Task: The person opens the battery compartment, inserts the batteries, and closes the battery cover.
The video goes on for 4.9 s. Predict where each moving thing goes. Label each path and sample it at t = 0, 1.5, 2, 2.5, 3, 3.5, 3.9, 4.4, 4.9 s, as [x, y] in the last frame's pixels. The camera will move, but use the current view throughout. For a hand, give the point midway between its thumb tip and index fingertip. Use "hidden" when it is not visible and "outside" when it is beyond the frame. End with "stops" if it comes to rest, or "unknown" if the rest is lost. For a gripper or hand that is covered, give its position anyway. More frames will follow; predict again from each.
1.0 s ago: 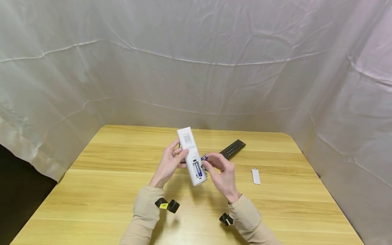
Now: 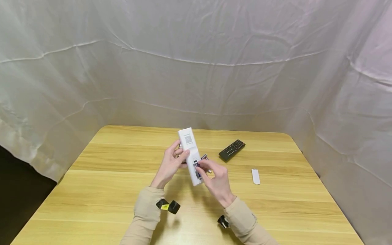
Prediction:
right hand: [198, 166] [195, 170] [195, 169] [196, 170] [195, 171] [195, 171] [198, 169] [200, 166] [207, 161]

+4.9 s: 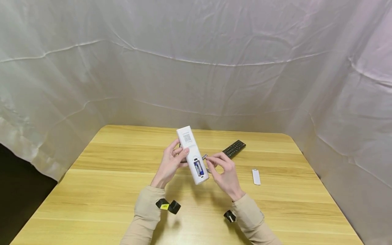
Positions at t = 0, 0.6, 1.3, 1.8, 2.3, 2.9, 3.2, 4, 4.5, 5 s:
white battery cover: [256, 177] [256, 177] [256, 177] [256, 177] [256, 178] [256, 177] [256, 176] [252, 164] [244, 158] [230, 155]
right hand: [208, 161] [221, 158] [240, 161] [253, 166] [255, 170] [254, 173] [256, 173] [251, 161] [243, 155] [229, 153]

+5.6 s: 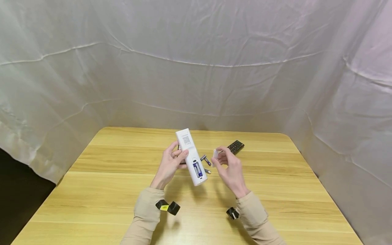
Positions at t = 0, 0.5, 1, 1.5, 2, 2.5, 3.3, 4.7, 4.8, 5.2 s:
white battery cover: [215, 157] [206, 161] [203, 165] [201, 168] [199, 169] [199, 170] [199, 170] [200, 174] stops
right hand: [215, 155] [206, 159] [201, 162] [199, 165] [198, 167] stops

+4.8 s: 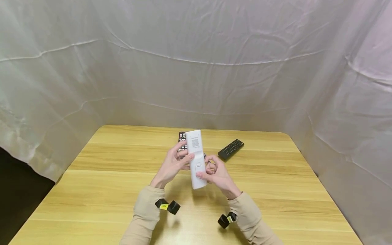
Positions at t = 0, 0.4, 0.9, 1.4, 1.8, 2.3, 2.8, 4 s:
white remote control: [197, 159] [197, 160] [196, 158] [194, 156] [195, 158] [198, 157] [188, 152] [149, 148]
left hand: [193, 148] [194, 149] [192, 147] [191, 147] [192, 147] [194, 146] [188, 143] [153, 143]
right hand: [202, 170] [199, 169] [200, 167] [199, 165] [199, 167] [202, 165] [205, 161] [208, 161]

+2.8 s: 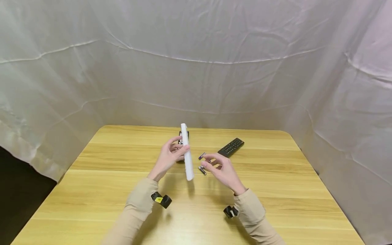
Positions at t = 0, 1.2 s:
white remote control: [187, 152] [149, 147]
left hand: [186, 142] [153, 143]

